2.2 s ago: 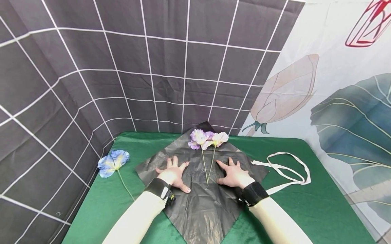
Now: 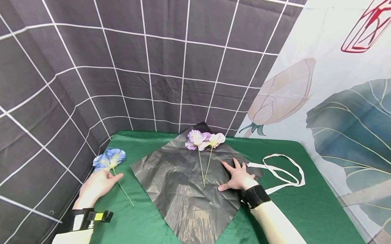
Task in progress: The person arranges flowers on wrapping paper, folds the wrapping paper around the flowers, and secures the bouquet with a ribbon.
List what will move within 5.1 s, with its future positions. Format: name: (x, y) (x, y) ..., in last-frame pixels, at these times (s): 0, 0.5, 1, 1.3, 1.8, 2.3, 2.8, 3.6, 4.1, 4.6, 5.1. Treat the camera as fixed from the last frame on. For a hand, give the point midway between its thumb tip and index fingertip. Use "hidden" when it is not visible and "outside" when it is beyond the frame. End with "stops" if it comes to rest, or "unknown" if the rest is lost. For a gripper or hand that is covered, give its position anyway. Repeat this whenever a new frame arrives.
blue artificial flower: (112, 165) (112, 165) (114, 165) (115, 160) (122, 139) (162, 140) (186, 144) (193, 145) (196, 146) stops
left hand: (119, 180) (122, 182) (122, 185) (120, 182) (135, 162) (169, 164) (191, 163) (199, 163) stops

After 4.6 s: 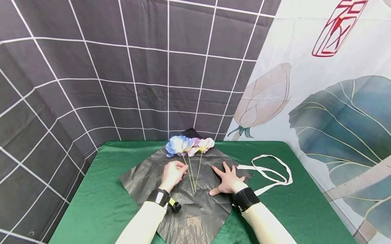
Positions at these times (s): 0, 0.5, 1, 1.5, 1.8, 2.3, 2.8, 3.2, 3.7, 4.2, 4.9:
left hand: (189, 168) (189, 168) (184, 170) (166, 215) (161, 217) (163, 215) (163, 213) (164, 217) (163, 220) (157, 223) (156, 215)

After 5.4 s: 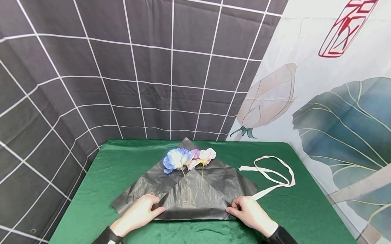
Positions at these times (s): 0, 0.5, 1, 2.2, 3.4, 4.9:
left hand: (160, 211) (162, 212) (176, 213) (195, 215) (192, 217) (160, 220)
right hand: (234, 214) (233, 214) (233, 214) (218, 210) (206, 205) (206, 205)

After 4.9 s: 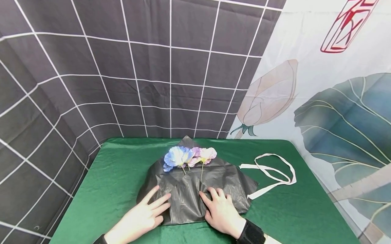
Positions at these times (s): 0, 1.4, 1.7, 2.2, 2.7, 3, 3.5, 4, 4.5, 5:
black wrapping paper: (194, 188) (200, 186) (200, 186) (201, 186) stops
left hand: (160, 218) (176, 209) (180, 207) (184, 211) (184, 213) (185, 214) (186, 211) (186, 213) (184, 219) (182, 215)
right hand: (205, 203) (205, 203) (205, 203) (207, 207) (206, 202) (208, 199) (214, 203) (215, 204) (216, 204) (218, 203)

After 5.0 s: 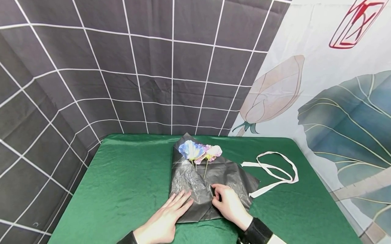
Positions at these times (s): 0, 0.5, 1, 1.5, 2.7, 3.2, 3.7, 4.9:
left hand: (184, 214) (185, 215) (188, 218) (192, 210) (189, 198) (191, 196) (191, 196) (181, 168)
right hand: (220, 202) (220, 202) (220, 202) (220, 202) (222, 202) (223, 202) (194, 214) (177, 238)

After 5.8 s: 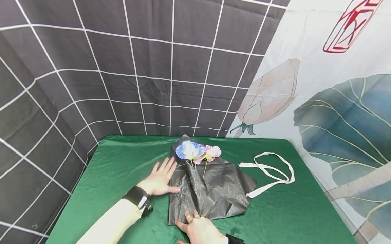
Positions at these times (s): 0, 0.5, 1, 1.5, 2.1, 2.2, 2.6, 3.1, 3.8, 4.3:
left hand: (180, 177) (184, 208) (183, 210) (183, 210) (180, 207) (177, 202) (175, 174) (178, 162) (179, 165) (180, 193)
right hand: (177, 236) (182, 233) (209, 228) (212, 222) (182, 238) stops

